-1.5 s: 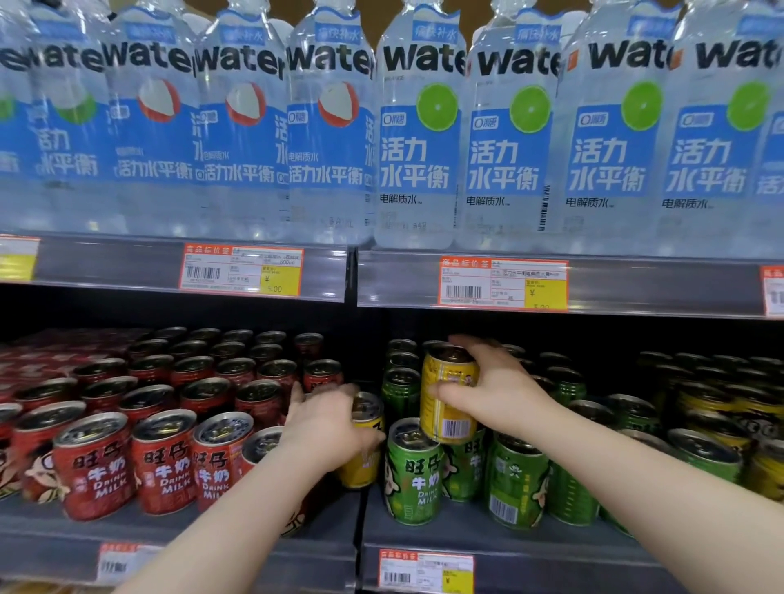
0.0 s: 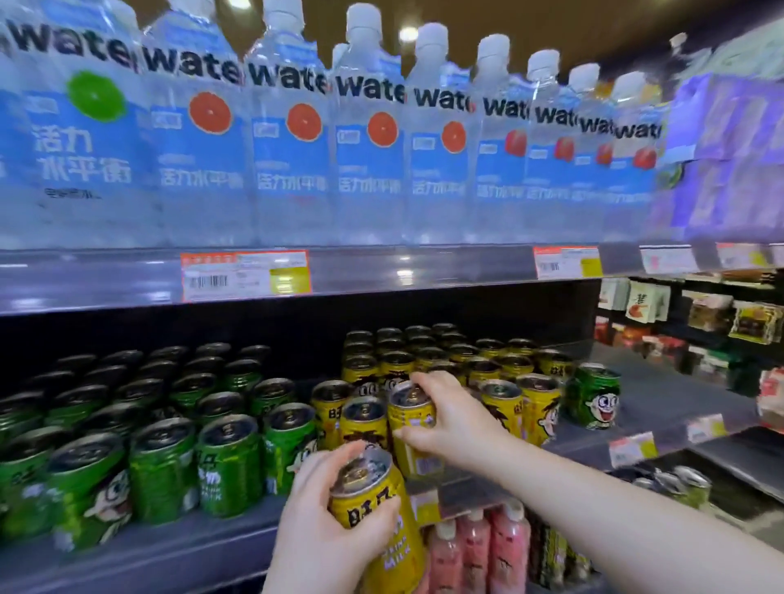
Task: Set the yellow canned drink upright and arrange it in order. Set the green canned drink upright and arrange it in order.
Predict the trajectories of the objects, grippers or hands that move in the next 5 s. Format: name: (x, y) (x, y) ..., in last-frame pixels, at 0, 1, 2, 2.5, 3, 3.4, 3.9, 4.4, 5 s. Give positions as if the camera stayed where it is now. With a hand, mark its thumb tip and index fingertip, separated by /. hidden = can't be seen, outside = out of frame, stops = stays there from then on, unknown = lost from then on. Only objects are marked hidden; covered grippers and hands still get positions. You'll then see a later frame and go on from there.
yellow drink can: (414, 429) (458, 425) (414, 433) (414, 433) (414, 433) hidden hidden hidden hidden
yellow drink can: (374, 521) (455, 468) (603, 392) hidden hidden hidden hidden hidden hidden
green drink can: (594, 396) (594, 396) (621, 382) (547, 397) (429, 420) (266, 451) (170, 462) (97, 451) outside
left hand: (413, 515)/(377, 445) (479, 463)/(444, 405) (618, 374)/(573, 340) unknown
right hand: (389, 427)/(406, 364) (460, 381)/(449, 355) (599, 399)/(582, 359) unknown

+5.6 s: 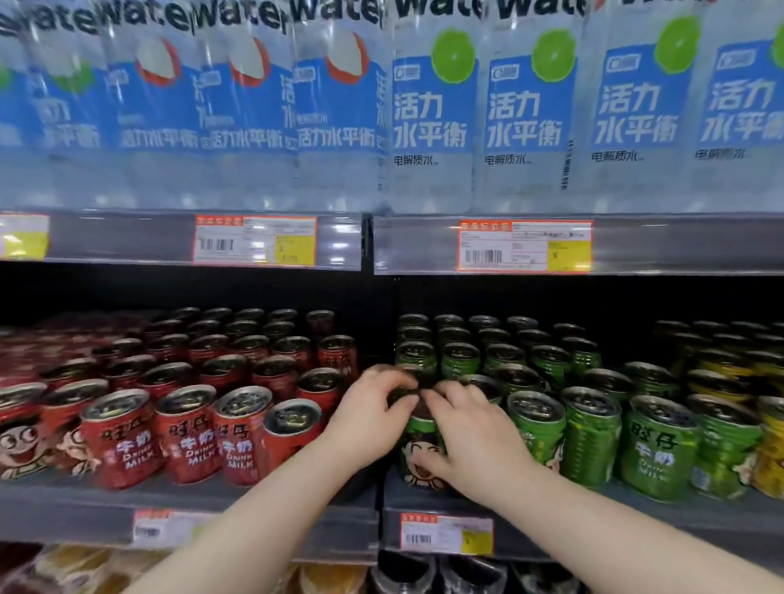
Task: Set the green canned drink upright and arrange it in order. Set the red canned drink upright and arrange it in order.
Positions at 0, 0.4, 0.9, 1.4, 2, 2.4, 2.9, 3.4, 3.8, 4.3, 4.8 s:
red drink can: (18, 435) (18, 435) (18, 435) outside (29, 434) (23, 437) (17, 436) (14, 426) stops
red drink can: (74, 426) (74, 426) (74, 426) (74, 426) (66, 428) (45, 441) (50, 441) (60, 443) (56, 444) (57, 433) (57, 433)
red drink can: (121, 438) (121, 438) (121, 438) (112, 440) (103, 455) (103, 455) (103, 455) (92, 444) (74, 451) (70, 450) (47, 450)
red drink can: (190, 434) (190, 434) (182, 436) (166, 441) (166, 441) (166, 441) (166, 441) (166, 441) (166, 441) (168, 440) (158, 448)
red drink can: (292, 438) (292, 438) (288, 455) (248, 450) stops
left hand: (412, 389)/(416, 375) (379, 415)/(382, 392) (188, 480)/(187, 440) outside (32, 433)/(60, 372) (29, 437)/(61, 377) (4, 439)/(55, 383) (78, 442)/(115, 373) (76, 443)/(112, 373) (117, 447)/(160, 378) (118, 449)/(160, 376)
right hand: (406, 442)/(417, 377) (395, 440)/(397, 380) (254, 472)/(259, 427) (21, 454)/(57, 402) (52, 430)/(68, 378) outside/(78, 381) outside/(74, 388) (67, 432)/(123, 383) (90, 440)/(102, 393) (146, 432)/(182, 381) (181, 405)/(217, 368)

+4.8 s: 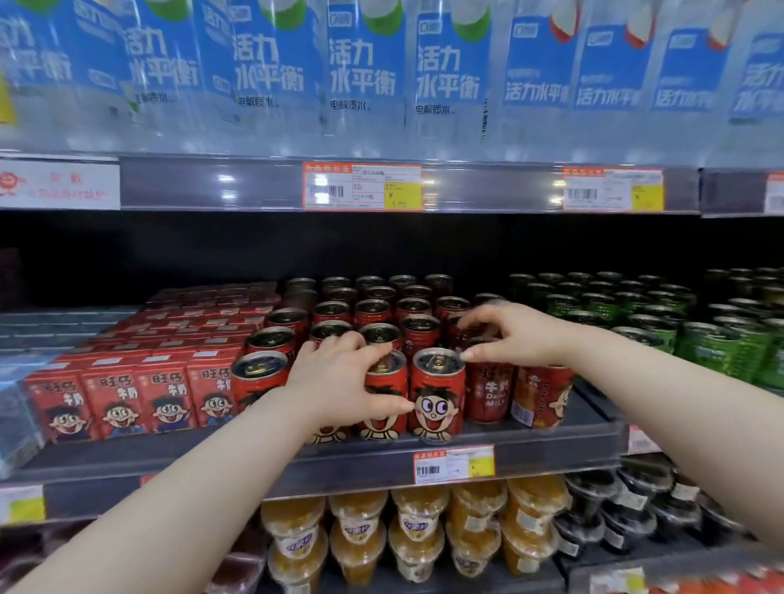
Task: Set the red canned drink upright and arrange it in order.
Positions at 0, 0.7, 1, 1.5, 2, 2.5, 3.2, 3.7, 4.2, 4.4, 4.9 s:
red drink can: (383, 399) (409, 385) stops
left hand: (413, 397)/(392, 334) (466, 392)/(454, 334) (466, 393)/(456, 334) (522, 385)/(504, 322) (520, 384)/(501, 330) (426, 336)/(422, 319) (426, 344)/(424, 342) (408, 333)/(384, 321) (407, 334)/(385, 320) (406, 334)/(385, 321) (353, 303)/(358, 302)
right hand: (455, 353)/(449, 321) (478, 383)/(464, 337) (491, 391)/(454, 338) (554, 386)/(505, 338) (522, 310)/(517, 309) (465, 336)/(454, 313) (504, 341)/(495, 316) (479, 313)/(476, 293) (483, 317)/(482, 304) (484, 319)/(482, 305) (411, 373)/(386, 344)

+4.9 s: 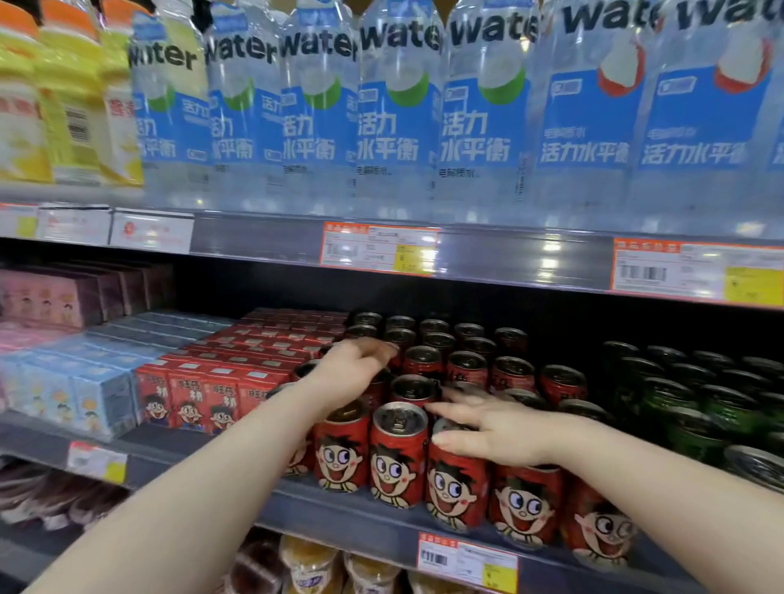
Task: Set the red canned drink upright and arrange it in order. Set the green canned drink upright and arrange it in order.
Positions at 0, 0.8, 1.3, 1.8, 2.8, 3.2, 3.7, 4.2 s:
green drink can: (761, 519) (761, 519) (761, 519) (743, 497) (775, 521) (778, 525) outside outside
red drink can: (398, 454) (387, 458) (387, 469) (434, 461) stops
red drink can: (524, 500) (524, 500) (512, 504) outside stops
left hand: (388, 352)/(398, 350) (332, 447)/(341, 383) (456, 439)/(454, 387) (711, 494)/(676, 427) outside/(758, 446) outside/(764, 450) outside outside
right hand: (429, 440)/(419, 400) (380, 451)/(387, 404) (458, 470)/(474, 402) (703, 505)/(675, 438) outside/(764, 433) outside/(783, 449) outside outside

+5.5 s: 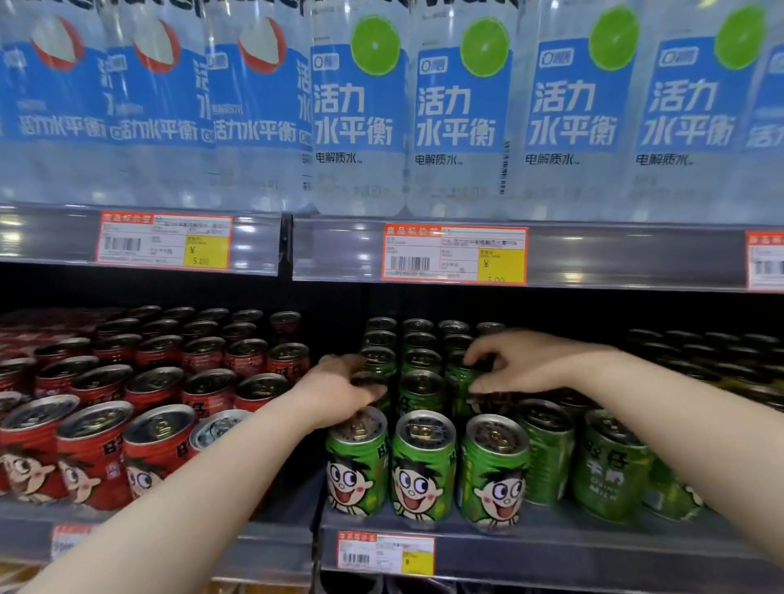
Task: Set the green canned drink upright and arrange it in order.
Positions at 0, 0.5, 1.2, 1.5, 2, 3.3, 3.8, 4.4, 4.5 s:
green drink can: (611, 465) (611, 465) (611, 465) (609, 467) (577, 474) (559, 477) stops
green drink can: (671, 484) (671, 484) (671, 484) (671, 484) (671, 484) (671, 484) (671, 484) (689, 468) (686, 465)
left hand: (386, 385)/(372, 357) (446, 418)/(434, 384) (449, 418)/(431, 380) (483, 414)/(457, 377) (513, 432)/(491, 386) (513, 430)/(490, 386) (513, 430)/(490, 386) (538, 410)/(499, 385) (566, 423)/(530, 382)
right hand: (462, 386)/(456, 357) (526, 433)/(490, 381) (472, 409)/(460, 378) (581, 444)/(563, 396) (544, 455)/(551, 411) (548, 422)/(525, 388) (565, 422)/(535, 375) (642, 438)/(633, 394) (670, 471)/(634, 400)

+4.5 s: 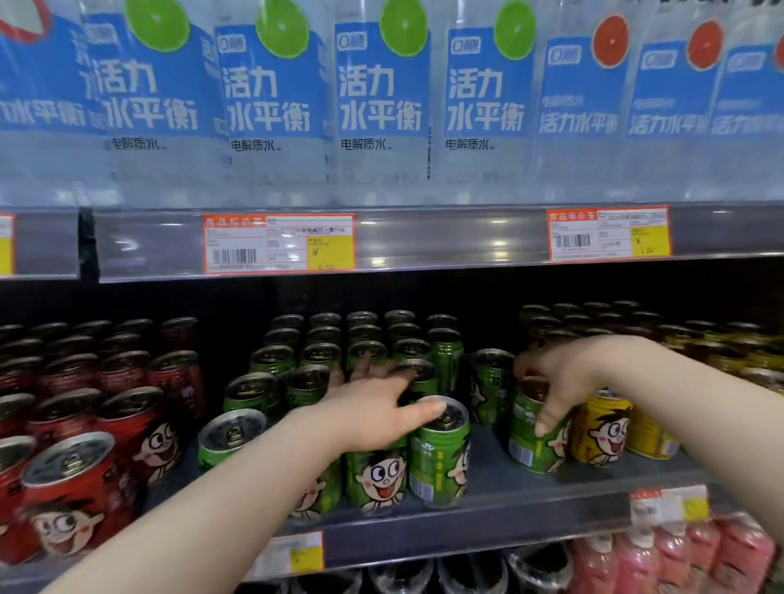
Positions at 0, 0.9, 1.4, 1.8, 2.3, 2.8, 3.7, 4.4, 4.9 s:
green drink can: (235, 461) (235, 461) (235, 461) (235, 461) (235, 461) (235, 461) (252, 472) (240, 459) (240, 459)
green drink can: (376, 463) (376, 463) (376, 463) (376, 463) (376, 463) (374, 458) (379, 462) (380, 448) (380, 448)
green drink can: (539, 425) (504, 444) (500, 448) (500, 448) (500, 448) (500, 448) (500, 448) (499, 441) (532, 448)
left hand: (441, 401)/(419, 366) (450, 412)/(438, 373) (460, 449)/(428, 407) (449, 447)/(444, 390) (451, 442)/(438, 395) (307, 388)/(304, 374) (297, 459)/(268, 372) (382, 441)/(357, 395) (684, 474)/(622, 407)
right hand: (534, 432)/(513, 372) (488, 442)/(475, 396) (476, 385)/(473, 351) (465, 400)/(444, 361) (448, 417)/(430, 387) (354, 459)/(339, 399) (296, 468)/(310, 393) (441, 461)/(452, 387) (743, 511)/(694, 452)

